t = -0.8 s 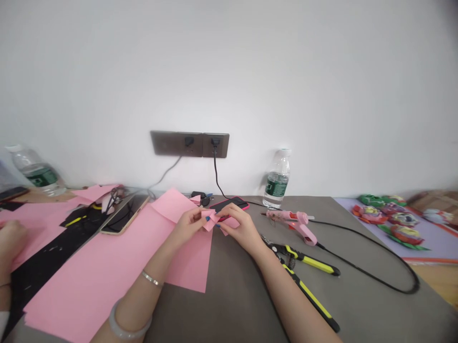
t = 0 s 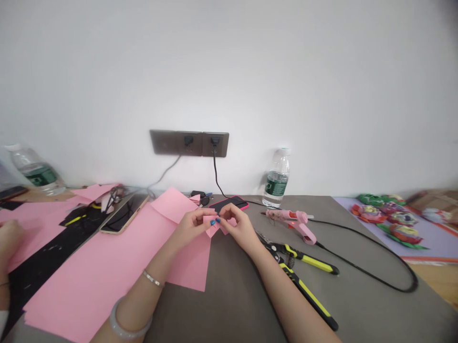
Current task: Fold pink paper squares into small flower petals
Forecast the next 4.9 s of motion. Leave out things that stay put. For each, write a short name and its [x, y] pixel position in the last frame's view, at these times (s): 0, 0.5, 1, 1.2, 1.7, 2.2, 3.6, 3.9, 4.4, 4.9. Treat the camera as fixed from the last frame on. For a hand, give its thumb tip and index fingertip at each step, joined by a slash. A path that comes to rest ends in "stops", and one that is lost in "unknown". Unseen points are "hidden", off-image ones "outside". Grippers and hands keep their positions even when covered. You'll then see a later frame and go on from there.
small folded pink paper petal: [213, 225] [212, 224] [208, 228] [208, 229] [214, 223] [214, 218] [214, 218] [214, 217] [214, 216] [215, 220]
right hand: [219, 217]/[221, 217] [218, 215]/[220, 216] [214, 231]/[211, 231] [213, 233]/[212, 236] [220, 218]/[219, 222] [218, 217]/[222, 217] [216, 215]/[219, 222] [215, 216]/[219, 224] [218, 214]/[216, 208] [217, 214]/[220, 206]

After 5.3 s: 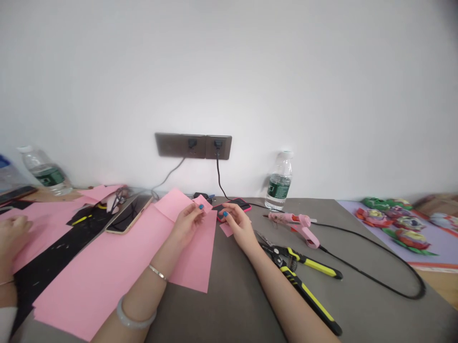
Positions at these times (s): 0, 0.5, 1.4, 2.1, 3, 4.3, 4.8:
small folded pink paper petal: [203, 204] [166, 195] [162, 194] [218, 213] stops
left hand: [205, 206]/[201, 210] [169, 198]/[167, 196] [165, 199]/[164, 197] [220, 217]/[219, 214] [219, 219]/[218, 213] [215, 219]/[212, 206] [218, 218]/[214, 222]
right hand: [224, 212]/[223, 206] [224, 212]/[223, 207] [225, 212]/[223, 208] [220, 216]/[223, 220] [224, 211]/[223, 214] [223, 214]/[223, 215] [226, 212]/[224, 210]

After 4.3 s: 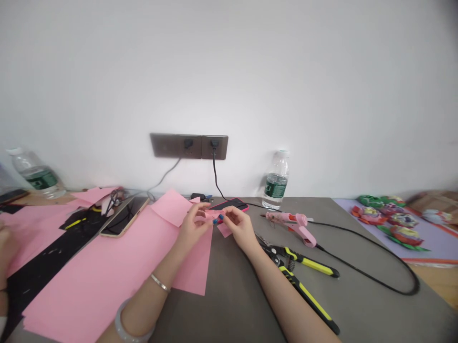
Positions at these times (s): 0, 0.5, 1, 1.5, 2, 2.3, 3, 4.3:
left hand: [212, 220]/[209, 207] [215, 219]/[211, 223] [213, 212]/[212, 217] [214, 212]/[213, 220] [213, 215]/[214, 218] [218, 220]/[216, 224] [216, 218]/[215, 217] [212, 214]/[211, 216]

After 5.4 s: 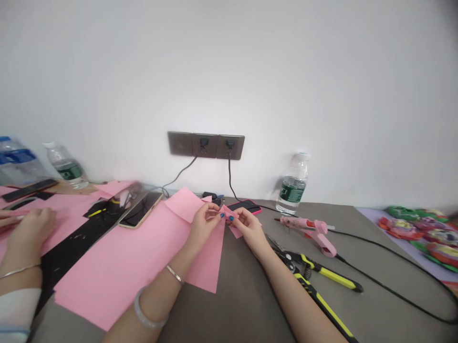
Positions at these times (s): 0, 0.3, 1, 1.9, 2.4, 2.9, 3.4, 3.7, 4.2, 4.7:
left hand: [222, 213]/[219, 211] [223, 215]/[221, 210] [220, 208]/[220, 209] [224, 216]/[225, 217] [227, 216]/[221, 206] [229, 217]/[227, 214] [229, 216]/[229, 213] [229, 216]/[228, 218] stops
right hand: [230, 217]/[233, 219] [229, 216]/[233, 219] [233, 213]/[235, 213] [230, 214]/[228, 212] [232, 213]/[233, 209] [231, 216]/[230, 209] [235, 215]/[234, 217] [237, 214]/[233, 212] [238, 214]/[238, 220] [238, 215]/[236, 220]

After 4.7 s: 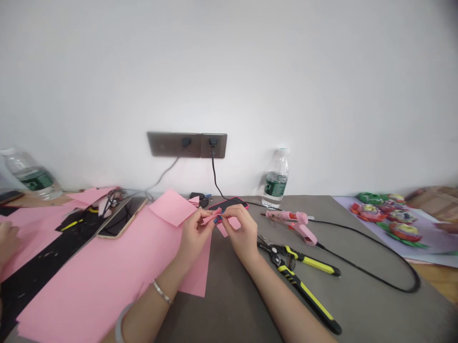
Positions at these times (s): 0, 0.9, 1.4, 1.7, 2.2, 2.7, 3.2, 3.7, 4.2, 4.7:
left hand: [216, 218]/[216, 220] [215, 215]/[216, 217] [211, 212]/[208, 207] [211, 212]/[210, 210] [209, 213]/[207, 208] [210, 215]/[209, 215] [206, 217]/[209, 221] [212, 216]/[209, 209] [209, 216]/[209, 215] [210, 218]/[211, 219]

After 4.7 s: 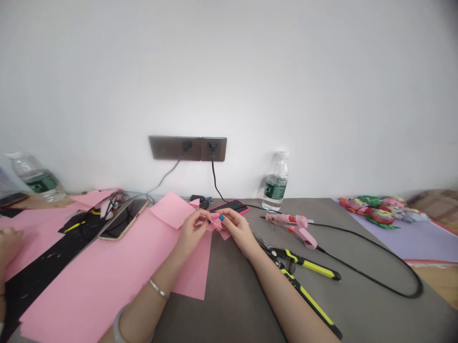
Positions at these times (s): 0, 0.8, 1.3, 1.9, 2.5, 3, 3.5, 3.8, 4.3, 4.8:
left hand: [210, 220]/[211, 222] [210, 219]/[213, 218] [206, 217]/[213, 213] [217, 221]/[214, 215] [212, 216]/[212, 220] [211, 216]/[213, 217] [209, 218]/[210, 214] [211, 216]/[210, 213] [210, 218]/[212, 213] [218, 225]/[217, 207]
right hand: [219, 216]/[217, 215] [221, 214]/[218, 217] [220, 216]/[217, 217] [216, 218]/[222, 221] [216, 222]/[215, 220] [214, 225]/[211, 226] [213, 224]/[211, 225] [218, 223]/[213, 223] [213, 227]/[212, 229] [219, 220]/[218, 225]

